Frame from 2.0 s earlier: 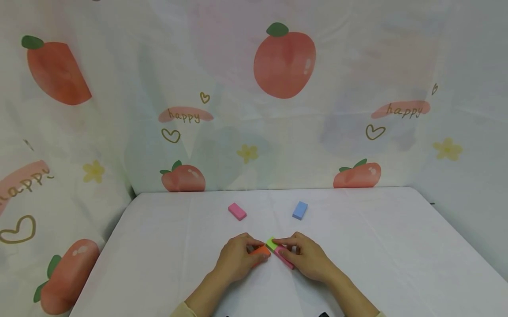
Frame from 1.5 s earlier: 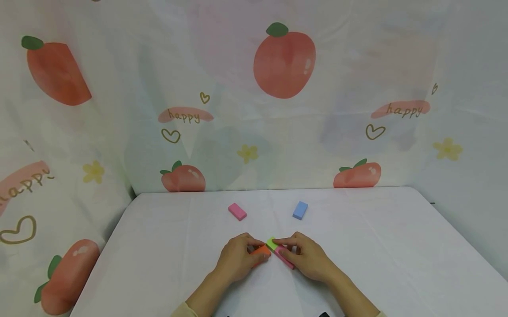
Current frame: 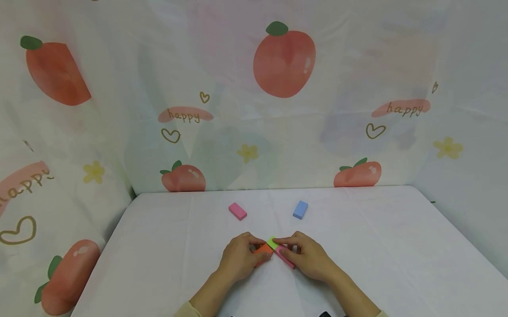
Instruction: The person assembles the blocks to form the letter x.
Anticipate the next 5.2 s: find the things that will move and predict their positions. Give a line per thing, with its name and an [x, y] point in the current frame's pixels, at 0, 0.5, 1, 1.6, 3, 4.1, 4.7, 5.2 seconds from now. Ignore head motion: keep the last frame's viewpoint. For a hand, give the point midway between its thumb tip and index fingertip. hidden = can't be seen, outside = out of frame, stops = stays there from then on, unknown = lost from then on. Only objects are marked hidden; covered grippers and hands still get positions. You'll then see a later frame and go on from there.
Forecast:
right hand: [285, 245] [285, 245] [285, 245] [285, 245] [285, 245] [286, 245] [290, 239] [293, 232]

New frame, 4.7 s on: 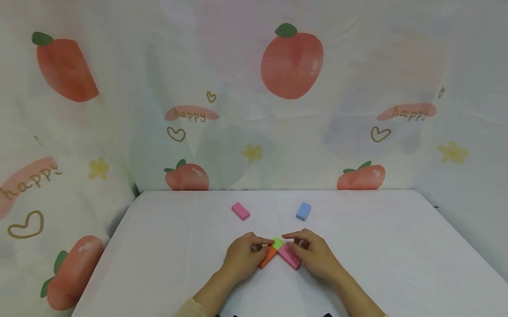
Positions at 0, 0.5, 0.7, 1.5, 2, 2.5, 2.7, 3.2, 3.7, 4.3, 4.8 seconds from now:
right hand: [294, 240] [297, 233] [300, 230] [308, 216] stops

